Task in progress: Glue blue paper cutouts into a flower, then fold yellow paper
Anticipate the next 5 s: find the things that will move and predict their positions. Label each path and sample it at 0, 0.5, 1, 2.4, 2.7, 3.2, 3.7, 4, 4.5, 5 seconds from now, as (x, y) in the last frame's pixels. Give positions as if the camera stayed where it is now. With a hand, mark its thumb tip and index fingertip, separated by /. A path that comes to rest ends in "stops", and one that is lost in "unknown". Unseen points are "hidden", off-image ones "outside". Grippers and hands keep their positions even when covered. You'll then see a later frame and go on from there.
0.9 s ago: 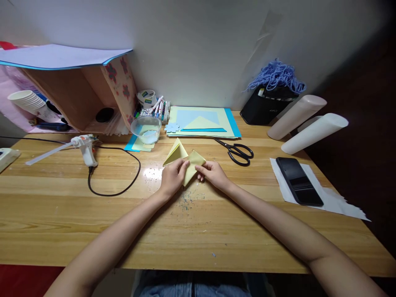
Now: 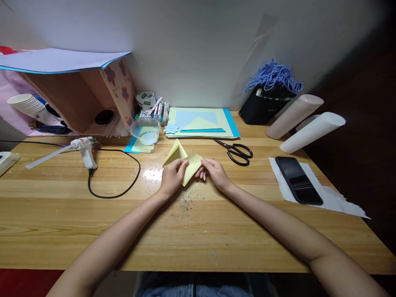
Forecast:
yellow paper sheet: (192, 167) (194, 171) (195, 165) (194, 159) (194, 157) (195, 157) (195, 162) (192, 164) (193, 163) (194, 159)
left hand: (187, 163)/(189, 168) (192, 167)/(187, 178) (193, 167)/(188, 178) (192, 166)/(189, 179) (191, 165)/(189, 175) (191, 165)/(189, 175) (186, 162)/(184, 172) (195, 172)/(193, 171) (189, 170)/(186, 172) (180, 163)/(177, 164)
right hand: (201, 159)/(199, 170) (202, 159)/(202, 169) (199, 162)/(202, 171) (196, 166)/(200, 178) (195, 169)/(201, 179) (193, 173)/(200, 182) (200, 163)/(199, 162) (197, 166)/(199, 166) (195, 167)/(196, 168) (199, 161)/(199, 164)

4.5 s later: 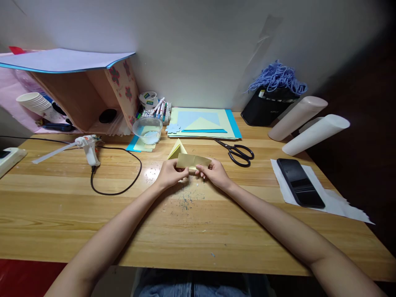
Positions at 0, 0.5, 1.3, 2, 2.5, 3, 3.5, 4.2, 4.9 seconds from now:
left hand: (190, 169)/(187, 172) (181, 163)/(178, 163) (193, 168)/(189, 176) (188, 166)/(183, 173) (188, 166)/(184, 171) (192, 164)/(198, 164) (187, 163)/(188, 155) (178, 160)/(181, 154) (193, 175)/(191, 175)
right hand: (196, 166)/(197, 168) (200, 161)/(200, 164) (197, 170)/(196, 170) (203, 160)/(205, 164) (203, 160)/(202, 161) (199, 169)/(208, 170) (206, 164)/(203, 154) (206, 178)/(206, 173) (209, 169)/(208, 169)

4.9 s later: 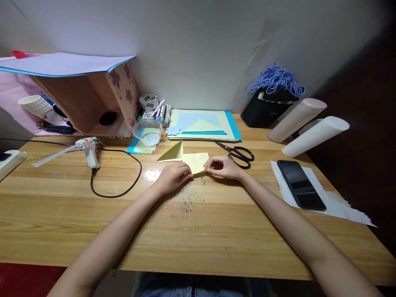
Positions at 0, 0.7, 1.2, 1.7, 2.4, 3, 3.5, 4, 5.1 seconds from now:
yellow paper sheet: (196, 163) (196, 162) (196, 162) (196, 162) (197, 162) (195, 161) (195, 163) (195, 163) (200, 173)
left hand: (193, 177)/(192, 177) (193, 168)/(189, 170) (192, 168)/(189, 169) (193, 168)/(189, 169) (192, 168)/(190, 164) (193, 178)/(201, 171) (187, 181)/(188, 175) (187, 180)/(188, 181) (186, 162)/(185, 169)
right hand: (209, 171)/(209, 171) (207, 167)/(212, 168) (206, 165)/(213, 167) (207, 166)/(212, 168) (207, 166)/(215, 167) (207, 172)/(202, 174) (207, 174)/(201, 175) (213, 171)/(213, 176) (207, 159)/(207, 162)

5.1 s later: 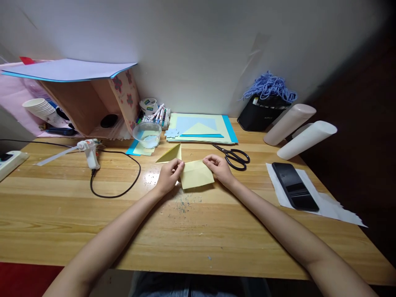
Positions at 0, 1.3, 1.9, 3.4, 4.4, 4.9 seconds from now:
left hand: (183, 164)/(183, 170) (190, 173)/(190, 174) (190, 175)/(192, 172) (192, 174)/(191, 175) (191, 174)/(192, 172) (191, 174)/(193, 172)
right hand: (204, 161)/(204, 163) (199, 174)/(196, 176) (199, 175)/(195, 177) (200, 177)/(197, 178) stops

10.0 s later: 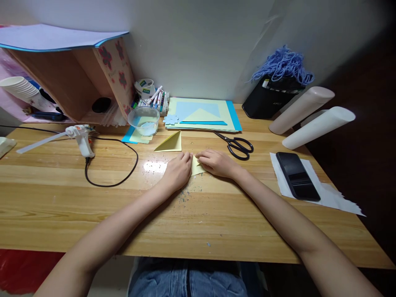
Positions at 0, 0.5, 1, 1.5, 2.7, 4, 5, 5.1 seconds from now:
left hand: (192, 163)/(193, 158) (191, 164)/(194, 158) (192, 164)/(193, 157) (188, 161)/(192, 154) (186, 161)/(190, 161) (186, 163)/(188, 163) (184, 169)/(186, 165) (184, 169)/(185, 166)
right hand: (202, 163)/(199, 164) (203, 166)/(203, 166) (205, 164)/(213, 169) (203, 163)/(198, 162) (199, 165)/(194, 165) (199, 164)/(190, 157) (199, 165)/(189, 161) (197, 165)/(190, 161)

